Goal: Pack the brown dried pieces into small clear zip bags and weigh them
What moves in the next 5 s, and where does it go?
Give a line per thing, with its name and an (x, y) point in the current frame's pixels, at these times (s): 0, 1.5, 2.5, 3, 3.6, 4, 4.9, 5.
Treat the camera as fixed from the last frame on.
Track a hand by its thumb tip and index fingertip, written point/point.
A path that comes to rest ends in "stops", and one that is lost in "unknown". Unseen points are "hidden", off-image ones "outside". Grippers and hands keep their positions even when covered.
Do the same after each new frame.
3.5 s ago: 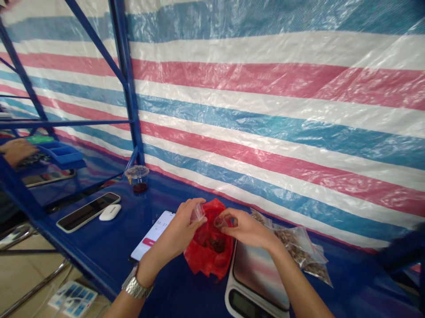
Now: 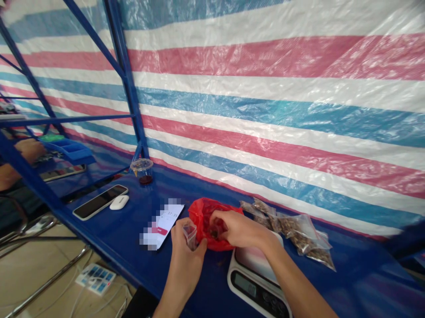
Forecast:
red plastic bag: (212, 223) (213, 225) (212, 230) (214, 232) (210, 233) stops
small clear measuring cup: (218, 227) (228, 220) (212, 226) (214, 232) (209, 224) (209, 224) (214, 221) (214, 221)
small clear zip bag: (190, 233) (196, 265) (195, 244) (189, 237) (184, 232) (183, 231) stops
left hand: (203, 235)/(194, 224) (204, 252)/(197, 258) (204, 247)/(199, 239) (203, 242)/(195, 230) (195, 228)/(191, 227) (194, 226)/(189, 227) (196, 230)/(190, 224) (197, 230)/(190, 224)
right hand: (224, 237)/(212, 231) (238, 226)/(224, 223) (214, 231)/(210, 224) (223, 240)/(210, 234) (210, 231)/(206, 221) (210, 231)/(206, 222) (216, 229)/(212, 220) (215, 229)/(211, 219)

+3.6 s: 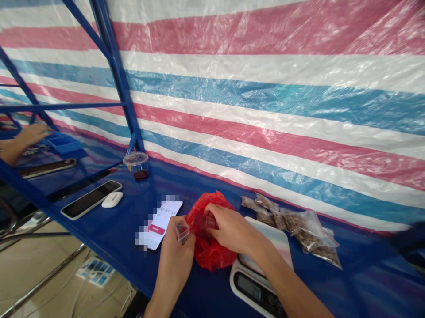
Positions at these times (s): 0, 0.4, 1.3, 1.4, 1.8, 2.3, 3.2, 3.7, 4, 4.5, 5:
red plastic bag: (211, 231) (212, 230) (211, 229) (211, 229) (213, 230) (217, 228) (213, 225) (215, 225) (211, 226) (203, 211) (203, 211)
small clear measuring cup: (210, 223) (209, 223) (215, 219) (215, 219) (213, 221) (219, 217) (218, 213) (222, 207) (224, 202) (237, 187) (240, 199)
small clear zip bag: (183, 232) (182, 231) (181, 228) (182, 229) (187, 224) (194, 211) (189, 214) (190, 216) (184, 216) (228, 195) (238, 204)
left hand: (195, 228)/(191, 227) (194, 226)/(189, 227) (196, 231)/(189, 224) (197, 231)/(189, 224) (203, 230)/(196, 220) (211, 215)/(201, 210) (205, 219)/(199, 212) (205, 214)/(198, 210) (197, 209)/(190, 203) (241, 195)/(234, 195) (245, 209)/(245, 200)
right hand: (211, 231)/(206, 220) (210, 230)/(206, 221) (217, 228)/(212, 219) (216, 227)/(211, 217) (216, 226)/(207, 214) (222, 224)/(216, 219) (221, 222)/(215, 211) unknown

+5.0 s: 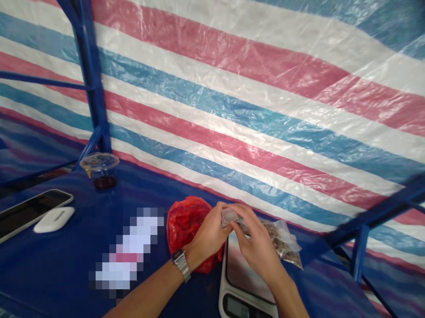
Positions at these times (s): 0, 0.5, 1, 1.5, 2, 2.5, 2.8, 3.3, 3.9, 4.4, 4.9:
small clear measuring cup: (230, 215) (241, 206) (242, 215) hidden hidden hidden hidden hidden hidden hidden hidden
small clear zip bag: (224, 218) (214, 204) (217, 208) (229, 225) (254, 262) (254, 262) (254, 262) (254, 262) (255, 260) (242, 230) (240, 229)
left hand: (233, 224)/(233, 214) (225, 202)/(217, 201) (232, 208)/(228, 206) (240, 220)/(235, 212) (239, 221)/(236, 219) (225, 215)/(237, 214) (218, 213)/(231, 211) (227, 217)/(232, 218) (237, 234)/(234, 235) (234, 212)/(233, 217) (238, 218)/(235, 216)
right hand: (236, 222)/(226, 208) (239, 216)/(246, 209) (235, 217)/(234, 206) (238, 215)/(235, 216) (253, 229)/(247, 229) (265, 214)/(259, 214) (261, 217)/(254, 217) (254, 228)/(249, 231) (250, 228)/(247, 233) (254, 217)/(251, 211) (250, 216)/(253, 215)

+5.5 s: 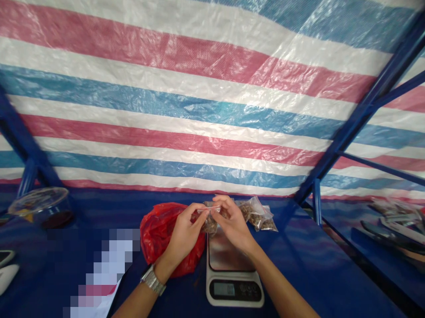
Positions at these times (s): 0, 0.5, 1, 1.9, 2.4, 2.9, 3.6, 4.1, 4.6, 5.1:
red plastic bag: (165, 237) (165, 237) (165, 237) (178, 236) (172, 238) (174, 236) (171, 244) stops
small clear measuring cup: hidden hidden hidden hidden hidden (179, 219) (274, 248) (270, 250) stops
small clear zip bag: (211, 219) (214, 221) (239, 206) (239, 209) (239, 209) (239, 209) (239, 209) (239, 209) hidden hidden
long clear zip bag: hidden hidden hidden (256, 213) (256, 213) (256, 213) (256, 213) (253, 213) (244, 203) (201, 213)
left hand: (209, 211)/(210, 211) (210, 212)/(211, 214) (199, 205)/(202, 203) (158, 219)/(170, 204) (159, 216)/(170, 204) (160, 213)/(164, 196) (197, 213)/(200, 209) (194, 261)/(197, 253) (203, 209)/(198, 214) (205, 207)/(200, 213)
right hand: (211, 210)/(214, 201) (210, 213)/(213, 202) (244, 202)/(239, 197) (196, 247)/(187, 247) (176, 233)/(174, 230) (186, 219)/(188, 218) (280, 241)/(277, 246) (248, 206)/(248, 208) (235, 186)/(235, 194) (197, 216)/(203, 204)

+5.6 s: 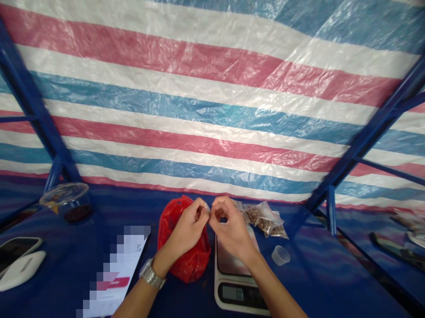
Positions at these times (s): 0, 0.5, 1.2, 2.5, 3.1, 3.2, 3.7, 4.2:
long clear zip bag: (211, 215) (201, 206) (200, 220) (194, 217) (192, 219) (191, 217) (191, 216) (197, 214)
left hand: (208, 208)/(207, 217) (193, 202)/(192, 209) (197, 235)/(206, 199) (201, 226)/(204, 199) (193, 228)/(204, 199) (192, 227)/(203, 199) (191, 228)/(203, 197) (189, 224)/(202, 196)
right hand: (209, 215)/(213, 210) (212, 208)/(213, 201) (198, 228)/(198, 215) (201, 222)/(199, 215) (204, 218)/(199, 219) (204, 217)/(200, 218) (206, 216)/(202, 217) (208, 213)/(204, 209)

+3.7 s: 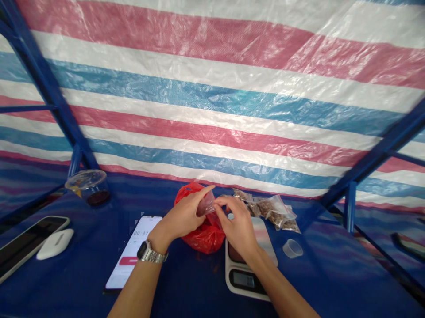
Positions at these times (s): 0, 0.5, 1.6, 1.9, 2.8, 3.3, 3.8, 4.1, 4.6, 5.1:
long clear zip bag: (207, 204) (211, 202) (233, 201) (328, 244) (343, 269) stops
clear zip bag of brown pieces: (276, 211) (276, 211) (276, 211) (276, 211) (285, 199) (236, 202) (228, 208) (221, 197) (216, 204) (211, 206)
left hand: (202, 216)/(214, 187) (200, 212)/(212, 186) (209, 204)/(213, 180) (212, 198)/(216, 179) (212, 199)/(222, 193) (228, 205)/(225, 209) (228, 206)/(221, 208) (217, 195)/(212, 199) (204, 201)/(207, 200) (210, 219)/(219, 192)
right hand: (217, 205)/(213, 206) (219, 202)/(215, 199) (242, 197)/(241, 187) (344, 253)/(341, 245) (279, 187)/(274, 195) (230, 204)/(231, 210) (228, 204)/(229, 213) (234, 198)/(232, 196) (225, 206)/(227, 200) (220, 210)/(220, 205)

